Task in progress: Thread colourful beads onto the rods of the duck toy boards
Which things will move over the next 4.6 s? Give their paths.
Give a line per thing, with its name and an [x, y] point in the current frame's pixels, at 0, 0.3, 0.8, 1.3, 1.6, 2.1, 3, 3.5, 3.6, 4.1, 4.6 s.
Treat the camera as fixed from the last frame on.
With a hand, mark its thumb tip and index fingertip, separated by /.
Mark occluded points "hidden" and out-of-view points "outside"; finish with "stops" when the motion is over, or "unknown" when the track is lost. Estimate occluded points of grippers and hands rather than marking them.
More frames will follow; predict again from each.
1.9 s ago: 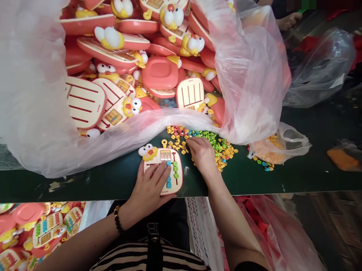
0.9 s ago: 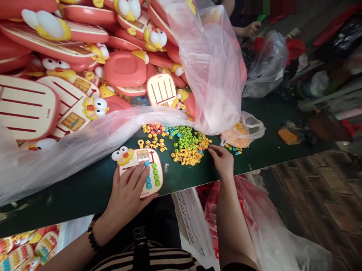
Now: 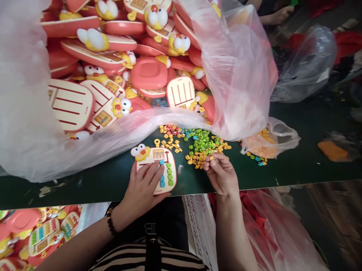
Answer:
duck toy board: [157, 170] [157, 170] [158, 170] [159, 171] [158, 172] [158, 170] [156, 170] [30, 241] [24, 237] [33, 226] [33, 226]
duck toy board: [182, 94] [182, 94] [182, 94] [182, 94] [182, 94] [182, 94] [182, 94] [182, 94] [180, 93] [199, 84] [155, 187]
small yellow peg: [211, 158] [185, 157] [167, 151] [165, 150] [165, 147] [166, 149] [162, 149] hidden hidden hidden hidden
left hand: [168, 188]/[164, 167] [167, 188]/[163, 167] [167, 189]/[163, 166] [167, 187]/[164, 166] [167, 186]/[164, 165] [168, 189]/[164, 166] [167, 189]/[163, 169] [58, 244]/[19, 255] [43, 236]/outside [109, 213]/[114, 212] [156, 223]/[161, 212]
right hand: [211, 159]/[210, 156] [184, 160]/[184, 156] [169, 151]/[165, 150] [166, 150]/[162, 147] [170, 155]/[161, 145] [171, 152]/[160, 149] [159, 148]/[159, 150] [180, 114]/[178, 113] [168, 100]/[175, 83] [197, 73]/[208, 49] [173, 202]/[168, 210]

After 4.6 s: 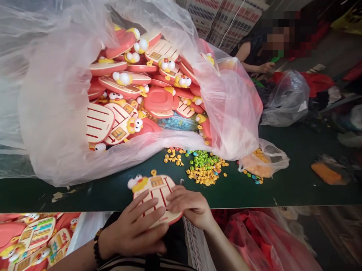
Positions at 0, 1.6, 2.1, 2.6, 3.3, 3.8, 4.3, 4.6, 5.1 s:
duck toy board: [158, 199] [154, 189] stops
large clear plastic bag of toy boards: [130, 92] [137, 81] [130, 83] [150, 91] [135, 89] [134, 85] [136, 87] [135, 88] [133, 85]
right hand: [177, 211]/[172, 217] [111, 146]/[103, 139] [147, 142]/[143, 140] unknown

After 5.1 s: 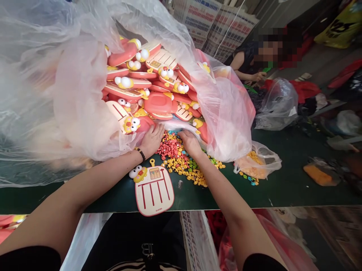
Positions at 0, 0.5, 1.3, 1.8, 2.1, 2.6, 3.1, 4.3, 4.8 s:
duck toy board: [153, 190] [153, 190] [154, 189] [157, 184] stops
large clear plastic bag of toy boards: [135, 90] [135, 91] [142, 102] stops
small red bead: hidden hidden hidden [166, 165] [166, 173] hidden hidden hidden hidden
small red bead: hidden hidden hidden hidden hidden hidden hidden [174, 151] [165, 165]
left hand: [159, 136]/[164, 128] [159, 138]/[165, 130] [161, 215]/[162, 194] [167, 208]/[164, 192] [165, 204]/[163, 188] [165, 210]/[156, 176] [164, 209]/[159, 179] [162, 209]/[155, 179] [162, 207]/[156, 179]
right hand: [183, 137]/[175, 133] [180, 131]/[178, 133] [193, 148]/[194, 146] [169, 168]/[164, 165] [167, 184]/[161, 173] [172, 157]/[168, 156] [169, 177]/[165, 165] [175, 154]/[173, 152] [169, 169]/[165, 165]

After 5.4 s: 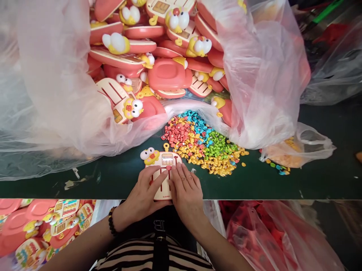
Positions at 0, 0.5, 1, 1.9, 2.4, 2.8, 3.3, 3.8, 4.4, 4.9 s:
small red bead: [169, 169] [160, 175] [151, 183] stops
small red bead: hidden hidden hidden [175, 177] [166, 168] [161, 167] [155, 166] [149, 167] [150, 172] [151, 176]
left hand: [169, 197]/[168, 172] [166, 193]/[166, 169] [155, 187]/[153, 169] [170, 201]/[161, 167] [169, 202]/[160, 168] [168, 203]/[155, 166] [161, 197]/[156, 181] [161, 195]/[149, 169] [159, 196]/[156, 168] [155, 193]/[153, 164]
right hand: [171, 179]/[170, 164] [172, 180]/[164, 165] [191, 143]/[187, 144] [178, 180]/[173, 170] [169, 172]/[165, 165] [176, 173]/[169, 165] [177, 174]/[170, 168] [153, 168]/[144, 165] [158, 165]/[153, 163] [157, 171]/[147, 168]

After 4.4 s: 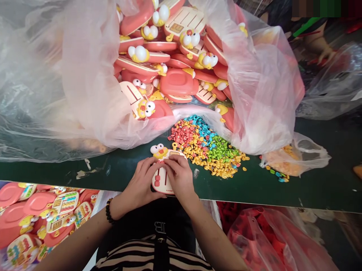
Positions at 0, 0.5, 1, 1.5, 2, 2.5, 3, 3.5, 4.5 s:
small yellow bead: hidden hidden [194, 156] [182, 151] hidden hidden hidden hidden hidden
left hand: [164, 192]/[164, 164] [161, 189]/[161, 160] [176, 192]/[178, 170] [176, 193]/[177, 171] [171, 188]/[170, 160] [175, 194]/[178, 168] [174, 193]/[179, 175] stops
right hand: [166, 162]/[161, 160] [164, 167]/[156, 164] [197, 159]/[194, 153] [184, 162]/[177, 150] [170, 177]/[167, 161] [193, 155]/[189, 153] [188, 159]/[182, 154] [186, 166]/[181, 156] [188, 163]/[182, 159]

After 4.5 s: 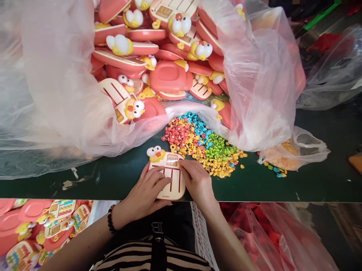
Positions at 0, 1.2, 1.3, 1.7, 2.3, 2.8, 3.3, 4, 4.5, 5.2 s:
small yellow bead: hidden hidden hidden hidden [199, 160] [178, 156] [172, 170] hidden hidden hidden
left hand: [169, 199]/[172, 181] [170, 199]/[173, 175] [171, 199]/[173, 175] [171, 198]/[171, 171] [170, 200]/[170, 169] [170, 199]/[172, 173] [173, 202]/[170, 166] [174, 201]/[173, 174] [176, 204]/[174, 166] [175, 202]/[175, 174]
right hand: [183, 166]/[177, 161] [189, 159]/[184, 157] [185, 158]/[180, 157] [181, 174]/[177, 159] [201, 165]/[195, 158] [182, 161]/[176, 156] [175, 181]/[170, 168] [209, 150]/[205, 149] [205, 147]/[200, 143] [217, 146]/[214, 144]

